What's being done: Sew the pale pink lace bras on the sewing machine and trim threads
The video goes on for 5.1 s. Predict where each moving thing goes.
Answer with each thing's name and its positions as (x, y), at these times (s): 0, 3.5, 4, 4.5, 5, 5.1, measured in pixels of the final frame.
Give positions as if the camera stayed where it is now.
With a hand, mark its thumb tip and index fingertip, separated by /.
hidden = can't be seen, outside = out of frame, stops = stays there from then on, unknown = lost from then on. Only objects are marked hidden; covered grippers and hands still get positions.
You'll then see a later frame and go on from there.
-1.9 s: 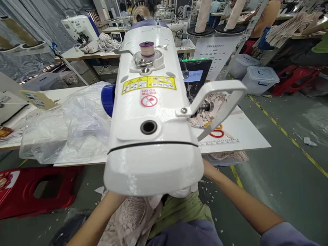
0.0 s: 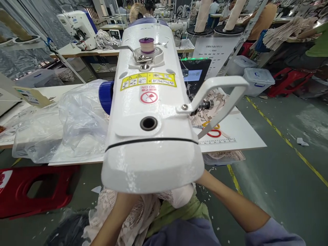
pale pink lace bra: (174, 195) (215, 178) stops
thread snips on red ribbon: hidden (182, 147) (182, 156) (181, 169) (181, 190) (183, 186)
left hand: (144, 170)/(141, 173) (158, 191)/(160, 188) (154, 180)/(157, 180) (160, 181)/(163, 182) (154, 183)/(157, 184) (150, 174)/(150, 179)
right hand: (163, 168)/(173, 173) (186, 155)/(181, 151) unknown

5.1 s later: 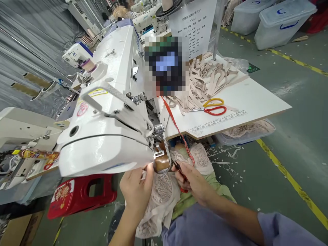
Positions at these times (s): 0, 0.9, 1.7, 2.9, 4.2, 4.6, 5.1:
thread snips on red ribbon: (179, 171) (179, 162) (180, 171) (178, 172) (177, 160) (175, 158) (189, 153)
left hand: (149, 166)/(150, 170) (149, 161)/(144, 181) (162, 177)/(163, 172) (159, 171)/(161, 171) (162, 171)/(165, 165) (161, 169)/(163, 166) (154, 158)/(156, 164)
right hand: (179, 163)/(172, 173) (172, 163)/(172, 168) (172, 172)/(174, 178) (178, 162)/(172, 175) (164, 164)/(167, 169) (164, 162)/(168, 168) (178, 153)/(182, 159)

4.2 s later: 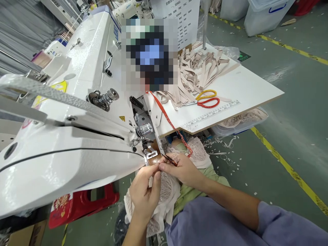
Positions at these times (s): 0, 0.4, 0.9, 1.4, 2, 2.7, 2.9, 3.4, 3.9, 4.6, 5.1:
pale pink lace bra: (196, 153) (196, 153) (196, 153) (196, 153) (196, 153) (196, 153) (196, 153) (196, 153) (196, 153) (196, 153) (187, 161)
thread snips on red ribbon: (171, 160) (169, 158) (184, 150) (187, 148) (185, 149) (184, 150) (184, 151) (185, 151) (155, 160) (160, 152) (207, 156)
left hand: (156, 173)/(159, 167) (156, 171)/(157, 168) (148, 160)/(151, 165) (148, 160)/(151, 171) (148, 159)/(151, 168) (149, 160)/(151, 168) (149, 160)/(151, 167) (148, 160)/(150, 166) (147, 159)/(147, 161) (152, 175)/(151, 169) (160, 183)/(160, 184)
right hand: (156, 166)/(161, 170) (158, 163)/(162, 169) (173, 152)/(177, 157) (178, 151)/(181, 156) (176, 152)/(180, 156) (175, 153)/(179, 157) (175, 153)/(179, 157) (176, 153)/(180, 158) (157, 160)/(148, 156) (159, 152)/(156, 152) (201, 166)/(201, 163)

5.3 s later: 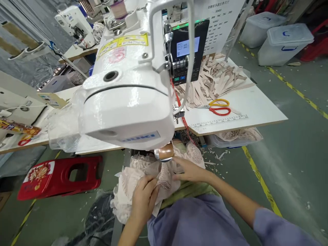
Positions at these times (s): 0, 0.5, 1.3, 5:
pale pink lace bra: (172, 174) (184, 180) (174, 170) (212, 155)
left hand: (156, 182)/(159, 180) (171, 191)/(166, 170) (156, 149)/(159, 155) (161, 167)/(166, 163)
right hand: (177, 175)/(173, 167) (176, 180)/(182, 185) (169, 146)/(180, 153) (186, 135)/(185, 140)

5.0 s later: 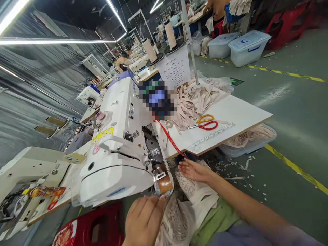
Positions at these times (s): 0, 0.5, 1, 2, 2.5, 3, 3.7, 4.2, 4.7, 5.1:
thread snips on red ribbon: (183, 159) (195, 172) (208, 188) (184, 192) (183, 185) (164, 182) (199, 172) (177, 199) hidden hidden
left hand: (161, 205)/(165, 199) (155, 196)/(156, 196) (159, 190)/(161, 190) (151, 186)/(149, 207) (153, 185)/(153, 194) (153, 184)/(154, 196) (166, 193)/(167, 192) (170, 195)/(171, 198) (157, 182)/(159, 186) (157, 181)/(159, 190)

